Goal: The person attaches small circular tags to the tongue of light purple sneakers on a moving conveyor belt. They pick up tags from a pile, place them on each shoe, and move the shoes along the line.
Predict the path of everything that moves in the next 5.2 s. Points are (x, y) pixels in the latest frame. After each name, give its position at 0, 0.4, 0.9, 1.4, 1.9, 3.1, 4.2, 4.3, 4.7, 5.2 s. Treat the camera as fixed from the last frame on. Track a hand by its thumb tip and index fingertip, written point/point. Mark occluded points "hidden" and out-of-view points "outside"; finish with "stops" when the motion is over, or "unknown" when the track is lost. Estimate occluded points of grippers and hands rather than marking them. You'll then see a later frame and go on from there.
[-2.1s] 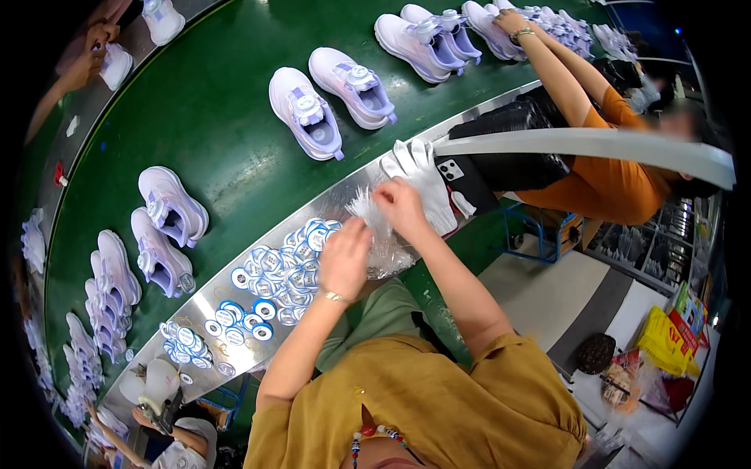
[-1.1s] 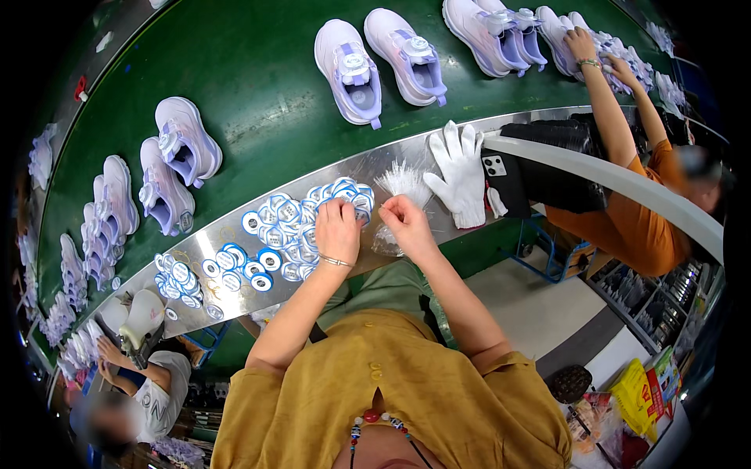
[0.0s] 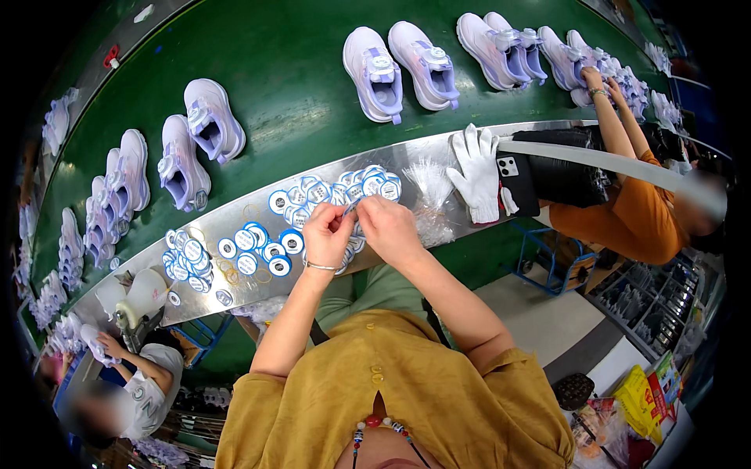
round blue and white tag: (351, 208) (340, 220) (342, 222) (346, 222) (353, 219) hidden hidden hidden (299, 229) hidden
thin clear plastic tag fastener: (356, 205) (343, 219) (345, 219) (349, 222) (356, 221) hidden hidden hidden hidden (316, 239)
left hand: (352, 214)/(348, 213) (337, 225)/(333, 223) (338, 223)/(331, 226) (350, 230)/(344, 230) (353, 227)/(347, 220) (372, 72)/(351, 55) (255, 155)/(257, 145) (235, 173)/(239, 167) (303, 239)/(305, 232) (273, 231)/(259, 219)
right hand: (364, 212)/(367, 211) (348, 224)/(352, 222) (355, 222)/(361, 225) (352, 220)/(352, 217) (364, 219)/(369, 222) (480, 30)/(469, 26) (269, 168)/(272, 165) (253, 181)/(257, 178) (305, 242)/(309, 242) (321, 239)/(317, 241)

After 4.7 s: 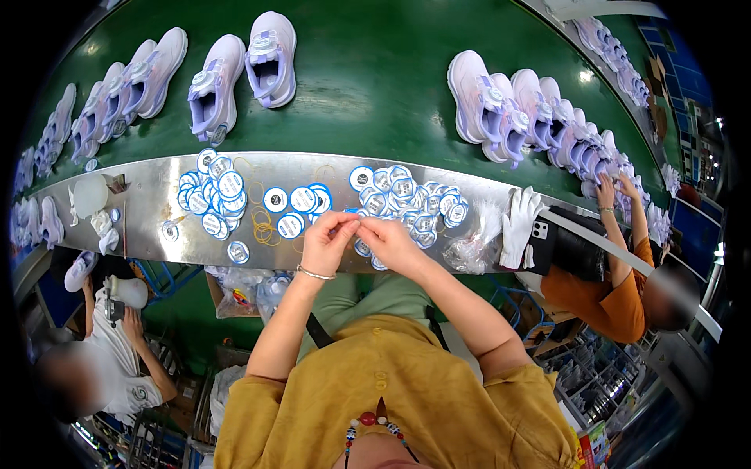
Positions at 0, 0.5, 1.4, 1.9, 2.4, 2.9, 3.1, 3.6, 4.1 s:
light purple sneaker: (472, 97) (472, 97) (472, 97) (472, 97) (472, 97) (472, 97) (472, 97) (472, 97) (451, 90)
round blue and white tag: hidden (304, 198) (297, 213) (325, 200) (348, 172) (355, 164) (365, 162) (418, 156) (454, 153)
thin clear plastic tag fastener: hidden (366, 231) (336, 225) (347, 202) (367, 178) (356, 168) (362, 166) (450, 158) (442, 152)
left hand: (355, 226)/(357, 220) (310, 204)/(303, 185) (298, 211)/(295, 208) (325, 214)/(322, 200) (348, 174)/(332, 140) (342, 179)/(336, 158) (349, 167)/(351, 154) (444, 155)/(444, 152) (417, 138)/(410, 121)
right hand: (358, 231)/(358, 232) (373, 233)/(365, 234) (342, 227)/(343, 231) (350, 205)/(347, 211) (373, 187)/(377, 188) (360, 175)/(365, 179) (367, 179)/(370, 176) (446, 168)/(447, 163) (448, 172)/(452, 166)

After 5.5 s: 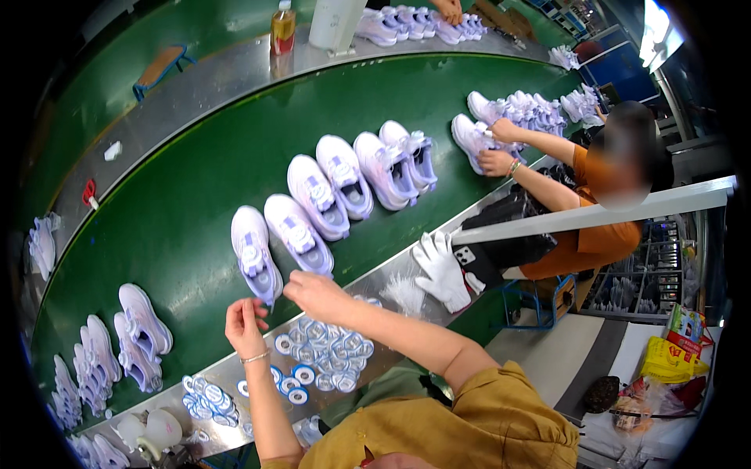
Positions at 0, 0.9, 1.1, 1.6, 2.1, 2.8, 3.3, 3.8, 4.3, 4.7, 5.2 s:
light purple sneaker: (255, 254) (245, 250) (244, 257) (239, 255) (238, 252) (240, 260) (239, 268) (210, 272) (205, 283) stops
light purple sneaker: (298, 237) (298, 237) (298, 237) (298, 237) (298, 237) (298, 237) (278, 249) (243, 257) (235, 266) stops
light purple sneaker: (318, 197) (318, 197) (318, 197) (318, 197) (318, 197) (318, 197) (291, 207) (286, 243) (273, 234) (279, 236) (279, 238)
light purple sneaker: (345, 177) (345, 177) (345, 177) (345, 177) (345, 177) (345, 177) (319, 183) (314, 217) (309, 213) stops
thin clear plastic tag fastener: (277, 298) (256, 294) (257, 296) (245, 305) (249, 303) hidden hidden hidden hidden hidden hidden
left hand: (247, 301)/(251, 299) (256, 302)/(248, 296) (258, 305)/(248, 297) (249, 313)/(237, 301) (246, 305)/(236, 295) (262, 318)/(244, 300) (321, 287)/(280, 270) (274, 290)/(245, 278) (301, 256)/(306, 256) stops
right hand: (298, 298)/(294, 293) (261, 294)/(259, 290) (261, 293)/(259, 288) (250, 306)/(250, 302) (254, 307)/(257, 305) (302, 258)/(292, 250) (319, 251)/(320, 235) (332, 278)/(321, 260) (286, 259)/(280, 242) (293, 253)/(284, 239) (294, 253)/(286, 237)

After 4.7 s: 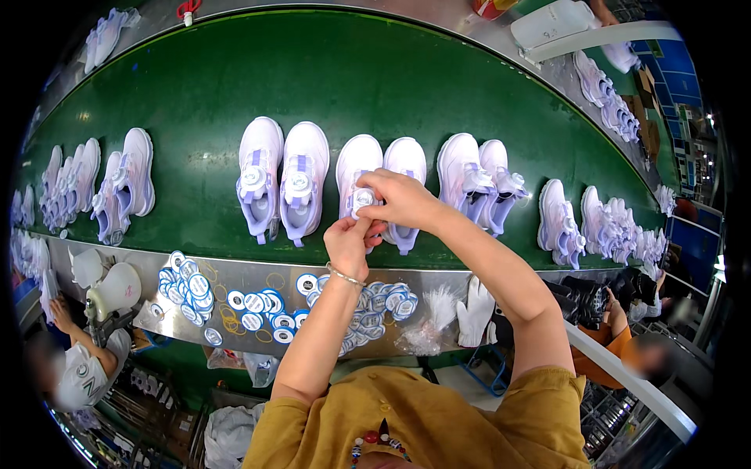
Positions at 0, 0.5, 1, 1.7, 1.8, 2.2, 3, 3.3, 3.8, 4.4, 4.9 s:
light purple sneaker: (358, 182) (355, 182) (341, 198) (341, 198) (341, 198) (341, 198) (341, 198) (341, 198) (402, 162) stops
light purple sneaker: (404, 182) (404, 182) (401, 187) (396, 183) (395, 183) (394, 182) (386, 194) (386, 194) (444, 174) stops
pair of light purple sneakers: (479, 182) (479, 182) (479, 182) (479, 182) (479, 182) (479, 182) (450, 14) (434, 10) (434, 10) (434, 10) hidden
left hand: (367, 213)/(369, 218) (367, 211)/(370, 215) (398, 218)/(395, 216) (398, 212)/(400, 213) (398, 212)/(400, 213) (397, 213)/(396, 214) (301, 306)/(295, 296) (316, 286)/(307, 265) (410, 221)/(404, 204) (202, 328)/(192, 325) (189, 313)/(190, 307)
right hand: (364, 211)/(364, 190) (365, 211)/(366, 189) (403, 202)/(410, 186) (400, 206)/(402, 187) (399, 208)/(403, 191) (405, 206)/(408, 186) (442, 14)/(456, 10) (447, 90)/(448, 81) (445, 222)/(444, 205) (237, 305)/(230, 299) (219, 312)/(215, 307)

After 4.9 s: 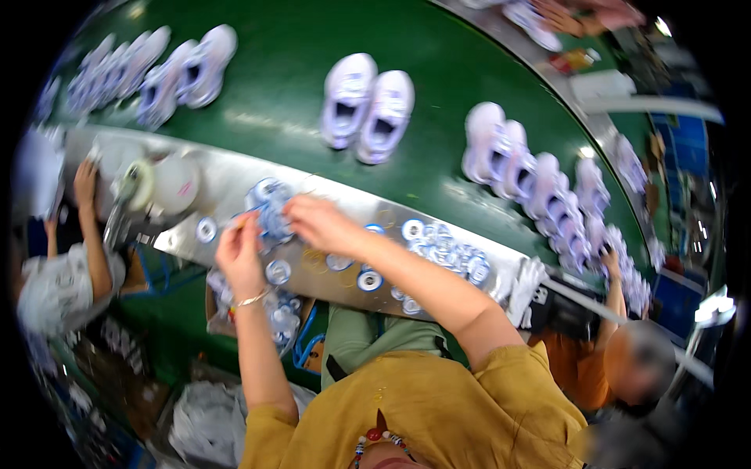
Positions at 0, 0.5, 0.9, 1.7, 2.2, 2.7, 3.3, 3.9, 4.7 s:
light purple sneaker: (486, 143) (486, 143) (486, 143) (486, 142) (485, 143) (472, 142) (462, 142) stops
round blue and white tag: (279, 212) hidden hidden hidden hidden hidden (481, 209) (469, 229) (454, 195)
thin clear plastic tag fastener: hidden (341, 256) (506, 205) (487, 192) (474, 200) (471, 195) (459, 194) (470, 199) (467, 175)
left hand: (251, 221)/(253, 215) (245, 211)/(250, 217) (357, 207)/(343, 191) (458, 185)/(456, 182) (477, 198)/(476, 198) (455, 185)/(453, 183) (442, 182)/(441, 182) (444, 185)/(442, 185) (459, 180)/(462, 172)
right hand: (291, 227)/(290, 219) (353, 259)/(353, 261) (507, 215)/(504, 212) (498, 208)/(488, 207) (482, 213)/(477, 209) (480, 205)/(479, 206) (471, 212)/(473, 201) (483, 221)/(478, 218) (475, 179)/(474, 178)

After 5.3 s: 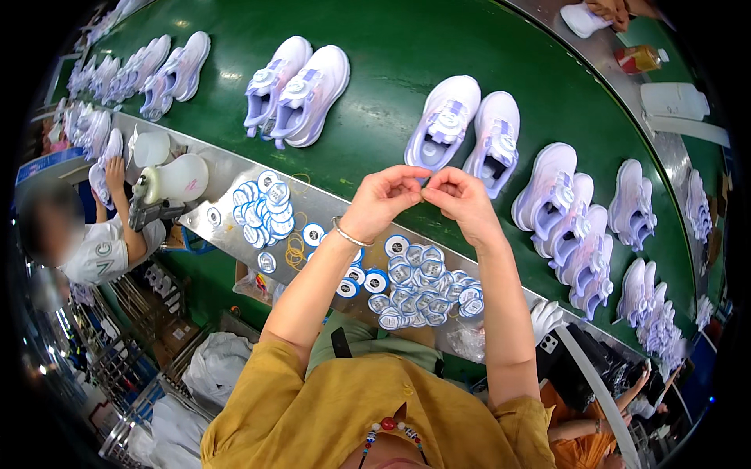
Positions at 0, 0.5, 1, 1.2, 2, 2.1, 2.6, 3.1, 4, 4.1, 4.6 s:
light purple sneaker: (544, 188) (544, 188) (544, 188) (544, 188) (544, 188) (544, 188) (544, 188) (544, 188) (533, 179) stops
round blue and white tag: (278, 193) (278, 193) (278, 193) (278, 193) (288, 210) (292, 212) (274, 232) hidden hidden hidden hidden
thin clear plastic tag fastener: hidden hidden hidden hidden (256, 226) (252, 226) (270, 226) (381, 258) (522, 241) (520, 238) (511, 233)
left hand: (420, 198)/(427, 175) (427, 192)/(428, 171) (427, 182)/(429, 162) (401, 193)/(394, 167) (265, 221)/(271, 217) (263, 222)/(268, 218) (258, 218)/(262, 218) (249, 217)/(243, 215) (503, 223)/(504, 223) stops
right hand: (426, 193)/(430, 190) (435, 190)/(439, 188) (431, 182)/(438, 182) (426, 187)/(431, 188) (302, 209)/(293, 201) (307, 211)/(299, 203) (290, 245)/(290, 242) (388, 269)/(384, 267) (529, 260)/(526, 256) (528, 258)/(525, 254) (511, 250)/(511, 245)

